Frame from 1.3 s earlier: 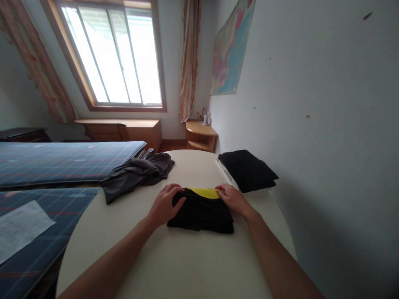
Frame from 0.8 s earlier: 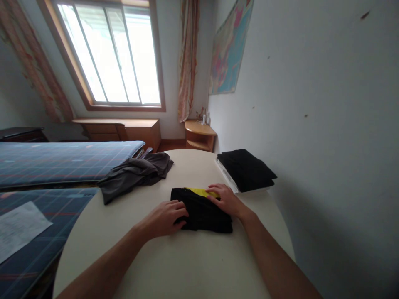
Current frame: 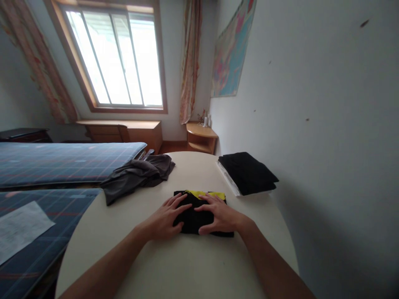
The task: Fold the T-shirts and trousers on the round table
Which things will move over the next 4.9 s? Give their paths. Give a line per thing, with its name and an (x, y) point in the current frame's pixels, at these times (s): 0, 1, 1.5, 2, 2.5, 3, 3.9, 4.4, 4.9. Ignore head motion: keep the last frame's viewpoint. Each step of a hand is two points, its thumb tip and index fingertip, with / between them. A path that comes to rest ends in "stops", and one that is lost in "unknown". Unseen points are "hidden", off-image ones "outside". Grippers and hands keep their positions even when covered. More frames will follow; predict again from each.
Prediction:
black T-shirt with yellow print: (201, 213) (211, 216) (240, 167) (246, 168) (251, 169) stops
dark gray T-shirt with black lettering: (138, 175) (138, 175) (138, 175) (138, 175) (138, 175) (155, 177) (191, 200) (194, 228) (188, 220)
left hand: (180, 223)/(193, 206) (178, 206)/(187, 197) (179, 207)/(185, 197) (179, 208)/(185, 197) (149, 188)/(149, 178) (155, 189)/(159, 186) (178, 203)/(177, 185) (175, 208)/(173, 209) unknown
right hand: (200, 233)/(195, 210) (205, 194)/(205, 187) (232, 151)/(234, 148) unknown

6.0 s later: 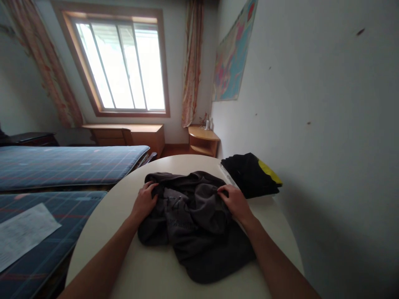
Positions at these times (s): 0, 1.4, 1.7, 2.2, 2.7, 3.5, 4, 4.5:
dark gray T-shirt with black lettering: (192, 220) (189, 208) (189, 206) (190, 196) (188, 188) (187, 192) (183, 236) (183, 237)
left hand: (156, 193)/(158, 183) (175, 199)/(174, 198) (177, 198)/(176, 197) (172, 207)/(172, 206) (147, 178)/(147, 178) (153, 181)/(158, 184) (139, 273)/(137, 278) (157, 242)/(160, 218)
right hand: (220, 192)/(217, 192) (205, 220)/(203, 195) (207, 211)/(208, 208) (210, 201)/(208, 194) (211, 199)/(209, 199) (205, 202)/(202, 199) outside/(188, 289) (213, 287)/(199, 230)

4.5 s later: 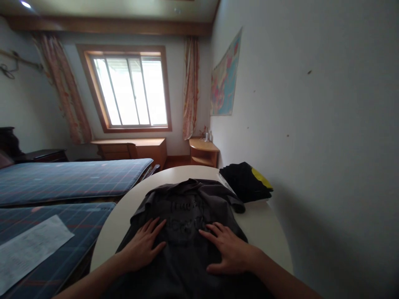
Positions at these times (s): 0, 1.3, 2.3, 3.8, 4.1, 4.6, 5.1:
dark gray T-shirt with black lettering: (186, 235) (184, 217) (179, 219) (182, 223) (183, 221) (181, 222) (173, 228)
left hand: (164, 244)/(165, 223) (167, 178)/(162, 168) (138, 181)/(140, 171) (165, 198)/(157, 191) (165, 193)/(158, 189) (164, 197)/(161, 192) (158, 210)/(153, 200)
right hand: (212, 278)/(200, 231) (201, 172)/(204, 163) (197, 196)/(200, 189) (193, 195)/(197, 188) (197, 188)/(199, 184) (196, 190)/(197, 183) (178, 218)/(180, 203)

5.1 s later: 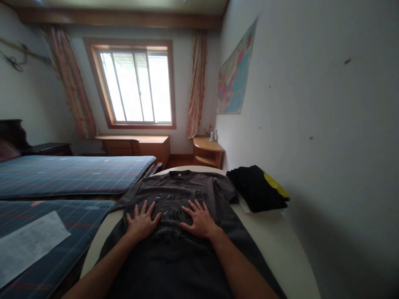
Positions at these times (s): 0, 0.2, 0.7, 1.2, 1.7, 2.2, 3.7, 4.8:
dark gray T-shirt with black lettering: (175, 236) (175, 236) (181, 231) (182, 231) (181, 228) (182, 229) (185, 232) (187, 231)
left hand: (159, 214)/(154, 202) (164, 208)/(154, 201) (180, 201)/(174, 193) (182, 202)/(176, 193) (182, 202)/(177, 193) (186, 204)/(186, 195) stops
right hand: (181, 226)/(182, 208) (181, 226)/(182, 208) (213, 194)/(213, 190) (227, 190)/(229, 182) (233, 170)/(230, 158) (230, 171)/(223, 159) (201, 188)/(206, 179) (214, 194)/(213, 190)

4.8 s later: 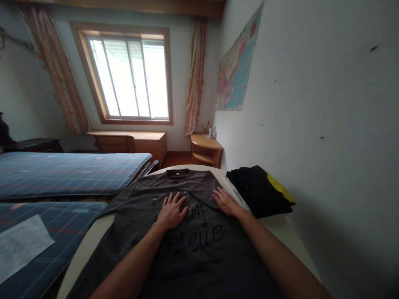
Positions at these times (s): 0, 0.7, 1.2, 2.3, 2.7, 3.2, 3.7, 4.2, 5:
dark gray T-shirt with black lettering: (184, 238) (180, 241) (181, 241) (162, 250) (159, 254) (162, 250) (162, 244) (191, 242) (194, 239)
left hand: (187, 209)/(186, 197) (210, 216)/(216, 203) (217, 202)/(217, 202) (182, 198)/(184, 189) (179, 203)/(183, 194) (190, 202)/(194, 195) (201, 194)/(202, 197) (220, 193)/(223, 193) (177, 199)/(177, 192)
right hand: (214, 197)/(212, 192) (238, 222)/(230, 211) (229, 219)/(220, 201) outside/(190, 258) outside (209, 236)/(215, 237) (216, 265)/(218, 268) (257, 269)/(263, 278) (194, 294)/(186, 250)

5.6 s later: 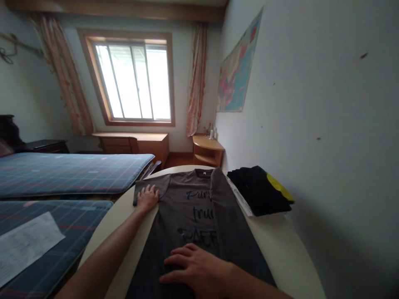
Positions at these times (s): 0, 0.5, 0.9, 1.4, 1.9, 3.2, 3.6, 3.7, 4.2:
dark gray T-shirt with black lettering: (198, 233) (198, 233) (199, 232) (198, 232) (198, 234) (197, 234) (199, 234) (200, 234) (213, 231)
left hand: (158, 191)/(154, 187) (144, 190)/(146, 183) (171, 186)/(179, 174) (160, 199)/(161, 193) (162, 203)/(165, 194) (171, 200)/(175, 200) (174, 208)/(177, 202) (174, 209)/(176, 205) (197, 235)/(204, 216)
right hand: outside/(160, 283) outside/(165, 274) outside/(165, 273) (177, 251)/(170, 244) (191, 192)/(190, 186) (175, 185)/(180, 182) (183, 189)/(186, 181) (185, 186)/(188, 178) (209, 185)/(206, 180)

